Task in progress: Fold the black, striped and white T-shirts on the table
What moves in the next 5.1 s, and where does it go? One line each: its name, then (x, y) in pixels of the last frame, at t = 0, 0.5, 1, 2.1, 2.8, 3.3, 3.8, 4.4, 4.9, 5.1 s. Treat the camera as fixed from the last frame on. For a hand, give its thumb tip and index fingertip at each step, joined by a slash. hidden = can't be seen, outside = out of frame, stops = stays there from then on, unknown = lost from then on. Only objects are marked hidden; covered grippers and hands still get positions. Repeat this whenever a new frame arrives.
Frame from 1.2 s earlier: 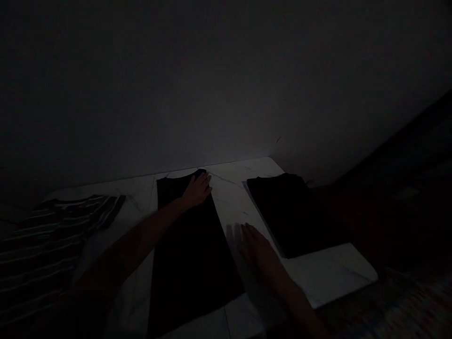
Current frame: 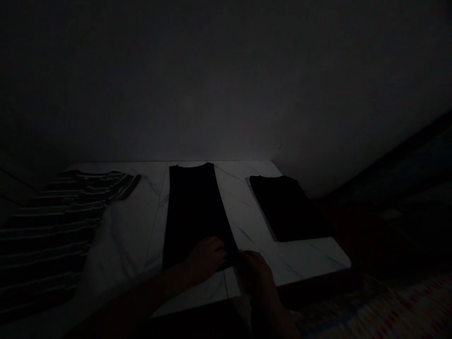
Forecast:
black T-shirt: (197, 214) (197, 214) (198, 214) (199, 213) (187, 225) (187, 225) (187, 225) (194, 217) stops
left hand: (225, 259)/(225, 258) (227, 259)/(230, 259) (223, 259)/(227, 258) (222, 266)/(227, 261) (196, 261)/(201, 235) (174, 315)/(184, 280) unknown
right hand: (242, 262)/(237, 253) (241, 261)/(233, 252) (243, 262)/(234, 256) (242, 261)/(233, 257) (232, 257)/(226, 239) (232, 288)/(225, 266) unknown

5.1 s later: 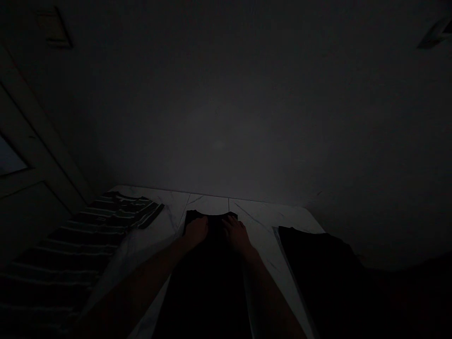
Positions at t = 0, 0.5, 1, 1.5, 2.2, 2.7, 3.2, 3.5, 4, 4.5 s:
black T-shirt: (208, 275) (208, 272) (211, 265) (210, 267) (208, 269) (207, 270) (207, 276) (206, 282) stops
left hand: (205, 224)/(206, 225) (217, 221)/(214, 220) (217, 219)/(216, 221) (218, 216)/(218, 221) (212, 218)/(213, 221) (209, 222)/(210, 221) (210, 231)/(214, 222) (204, 234)/(212, 231) (205, 239)/(212, 233) (205, 239)/(211, 232)
right hand: (225, 229)/(222, 220) (233, 218)/(229, 213) (228, 215)/(227, 214) (228, 213)/(227, 213) (226, 214)/(227, 214) (225, 215)/(228, 214) (228, 209)/(231, 207) (224, 229)/(223, 230) (211, 250)/(210, 249) (218, 261)/(213, 257)

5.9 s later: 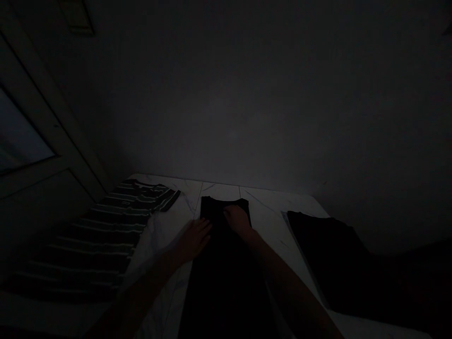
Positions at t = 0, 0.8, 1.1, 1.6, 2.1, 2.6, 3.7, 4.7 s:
left hand: (208, 236)/(213, 226) (212, 208)/(212, 199) (214, 208)/(214, 199) (215, 199)/(215, 191) (195, 231)/(199, 220) (183, 325)/(192, 297) (207, 227)/(213, 219) (208, 241)/(213, 229)
right hand: (225, 212)/(223, 212) (227, 201)/(227, 203) (233, 210)/(232, 203) (234, 204)/(234, 197) (234, 212)/(232, 205) (205, 312)/(201, 298) (217, 225)/(212, 219) (222, 226)/(217, 222)

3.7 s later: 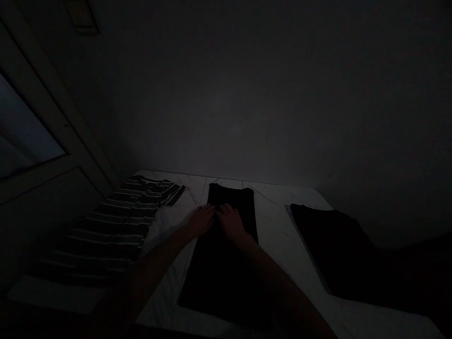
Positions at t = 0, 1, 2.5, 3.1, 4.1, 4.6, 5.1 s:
black T-shirt: (226, 250) (226, 250) (226, 266) (227, 243) stops
left hand: (212, 219)/(217, 211) (213, 232)/(218, 221) (173, 302)/(183, 288) (208, 209)/(208, 210) (206, 206)/(207, 201) (221, 227)/(224, 217) (217, 226)/(216, 213)
right hand: (221, 217)/(216, 212) (226, 217)/(221, 214) (288, 326)/(270, 303) (248, 215)/(245, 215) (248, 210)/(248, 208) (238, 221)/(235, 213) (234, 230)/(238, 214)

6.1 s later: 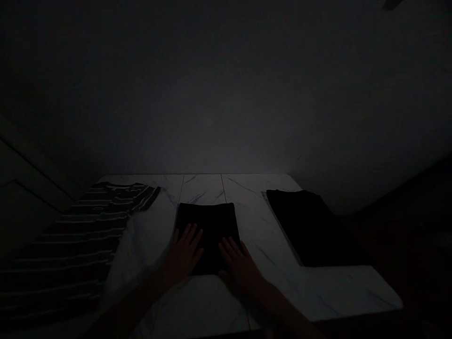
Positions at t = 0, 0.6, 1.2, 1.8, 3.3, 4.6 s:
black T-shirt: (208, 237) (208, 237) (208, 237) (208, 237) (268, 224) (323, 226)
left hand: (201, 248)/(203, 230) (192, 264)/(195, 242) (204, 247)/(208, 231) (191, 223)/(188, 211) (244, 214)/(238, 203) (294, 209)/(292, 201)
right hand: (219, 271)/(217, 245) (240, 280)/(241, 254) (209, 257)/(212, 235) (219, 220)/(225, 207) (308, 225)/(304, 217) unknown

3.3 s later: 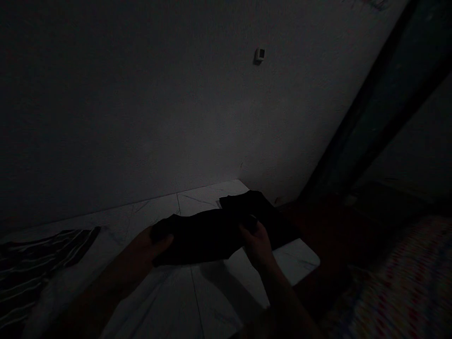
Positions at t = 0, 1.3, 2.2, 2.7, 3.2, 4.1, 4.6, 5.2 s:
black T-shirt: (203, 235) (263, 219) (262, 217) (237, 213) stops
striped T-shirt: (30, 271) (30, 271) (30, 271) (30, 271) (30, 271) (30, 271) (30, 271) outside
left hand: (173, 234)/(176, 223) (240, 211)/(238, 205) (251, 252)/(257, 251) (270, 227)/(263, 216) (256, 215)/(249, 206) (218, 243)/(217, 223) unknown

